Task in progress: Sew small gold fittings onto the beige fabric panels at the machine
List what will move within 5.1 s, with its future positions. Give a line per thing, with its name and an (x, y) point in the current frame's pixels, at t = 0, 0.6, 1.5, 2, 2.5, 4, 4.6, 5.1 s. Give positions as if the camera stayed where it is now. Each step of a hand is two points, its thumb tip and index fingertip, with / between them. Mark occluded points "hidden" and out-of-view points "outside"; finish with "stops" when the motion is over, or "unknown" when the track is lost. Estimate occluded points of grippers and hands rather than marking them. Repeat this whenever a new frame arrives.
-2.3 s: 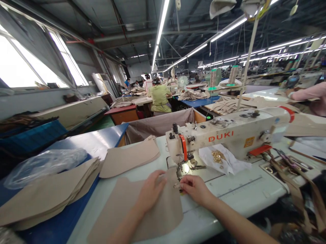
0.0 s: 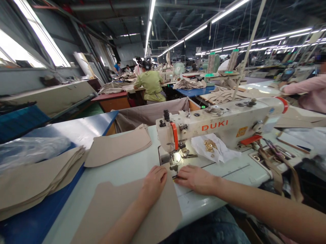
beige fabric panel: (130, 210) (130, 208) (130, 207) (131, 207) (130, 208) (141, 187) (138, 192) (139, 188)
left hand: (165, 173)/(169, 177) (167, 173)/(169, 177) (168, 171)/(170, 174) (169, 170)/(170, 175) (167, 171)/(171, 173) (171, 157)/(174, 160) (172, 164)/(174, 160) (171, 165)/(174, 160)
right hand: (180, 184)/(177, 184) (172, 184)/(172, 186) (172, 183)/(173, 186) (171, 182)/(172, 183) (170, 181)/(171, 181) (176, 166)/(175, 166) (176, 169)/(176, 170) (176, 170)/(175, 170)

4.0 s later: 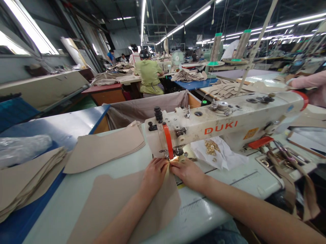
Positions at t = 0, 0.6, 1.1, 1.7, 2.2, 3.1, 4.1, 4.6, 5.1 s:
beige fabric panel: (127, 202) (124, 209) (126, 204) (129, 198) (127, 200) hidden (98, 151) stops
beige fabric panel: (23, 180) (23, 180) (23, 180) (23, 180) (23, 180) (23, 180) hidden hidden (72, 225)
left hand: (167, 162)/(170, 165) (168, 170)/(170, 165) (167, 171)/(170, 164) (166, 168)/(169, 161) (166, 167)/(169, 162) unknown
right hand: (172, 172)/(171, 171) (173, 176)/(172, 177) (171, 177)/(171, 177) (171, 175)/(170, 175) (171, 175)/(170, 175) (160, 206)/(153, 201) (160, 204)/(155, 203) (160, 204)/(153, 205) (158, 208)/(151, 202)

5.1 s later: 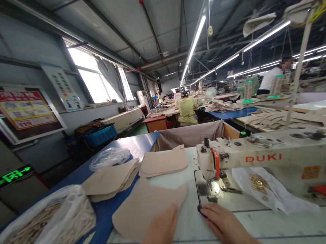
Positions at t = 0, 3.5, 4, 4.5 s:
beige fabric panel: (149, 209) (179, 194) (176, 194) (176, 195)
small beige fabric tab: hidden (217, 207) (197, 186) (198, 188)
left hand: (180, 219)/(184, 222) (213, 206)/(215, 210) (195, 187)/(196, 191) (196, 188)/(197, 192)
right hand: (207, 221)/(200, 214) (226, 209)/(218, 208) (264, 192)/(264, 200) (266, 195)/(262, 199)

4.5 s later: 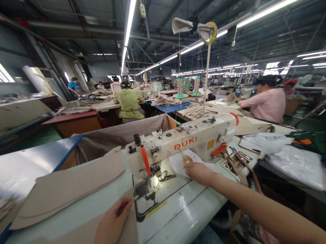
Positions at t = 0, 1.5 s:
beige fabric panel: (94, 232) outside
right hand: (192, 174)/(190, 178) (139, 202)/(141, 202)

